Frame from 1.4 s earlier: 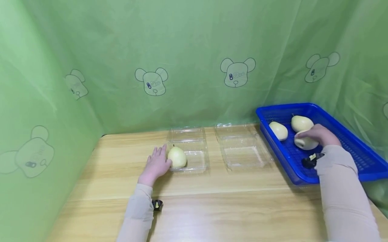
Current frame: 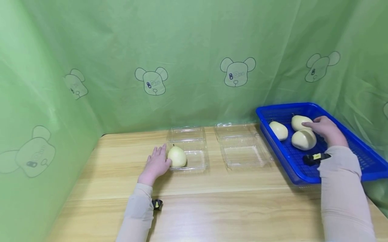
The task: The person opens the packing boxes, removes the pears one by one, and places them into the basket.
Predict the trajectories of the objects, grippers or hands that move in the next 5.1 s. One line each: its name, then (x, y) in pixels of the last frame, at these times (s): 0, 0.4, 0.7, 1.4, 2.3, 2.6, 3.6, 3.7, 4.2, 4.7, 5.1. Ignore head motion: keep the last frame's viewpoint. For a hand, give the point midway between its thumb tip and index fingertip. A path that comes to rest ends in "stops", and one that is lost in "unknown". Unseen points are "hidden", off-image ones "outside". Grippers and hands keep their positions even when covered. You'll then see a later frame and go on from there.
right hand: (319, 121) (325, 112) (326, 108) (321, 108) (310, 113) (295, 112) (237, 124) (232, 125) (216, 133) (202, 143) (195, 146)

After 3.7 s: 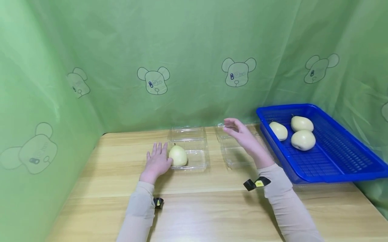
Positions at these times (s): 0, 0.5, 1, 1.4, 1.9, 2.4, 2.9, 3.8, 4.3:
right hand: (233, 124) (216, 132) (203, 142) (196, 145) (190, 149) (185, 152) (184, 154) (188, 154) (188, 153)

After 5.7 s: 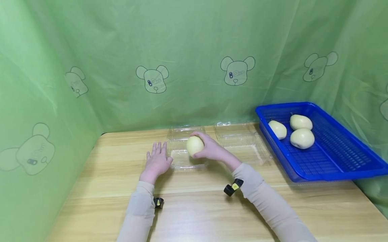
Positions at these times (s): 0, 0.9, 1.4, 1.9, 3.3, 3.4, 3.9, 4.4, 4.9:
pale yellow pear: (195, 146) (213, 138) (226, 132) (241, 124) (279, 108) (282, 107) (288, 110) (291, 114) (290, 117)
right hand: (201, 145) (219, 137) (232, 131) (246, 122) (283, 105) (285, 104) (292, 106) (295, 110) (295, 113)

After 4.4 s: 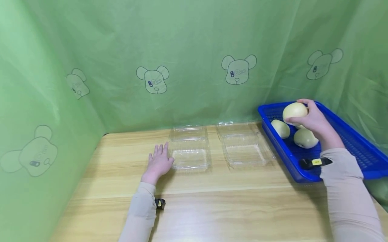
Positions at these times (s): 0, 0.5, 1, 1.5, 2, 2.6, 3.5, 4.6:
pale yellow pear: (295, 114) (294, 117) (292, 120) (291, 125) (291, 130) (294, 135) (294, 140) (295, 140)
right hand: (299, 110) (299, 112) (296, 116) (296, 122) (295, 127) (300, 132) (298, 137) (302, 134)

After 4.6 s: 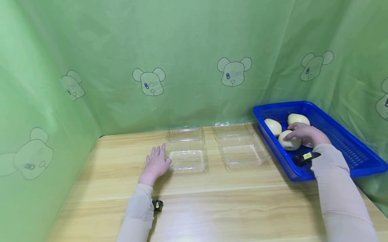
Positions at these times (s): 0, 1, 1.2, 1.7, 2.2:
right hand: (296, 134) (298, 130) (299, 129) (301, 122) (308, 111)

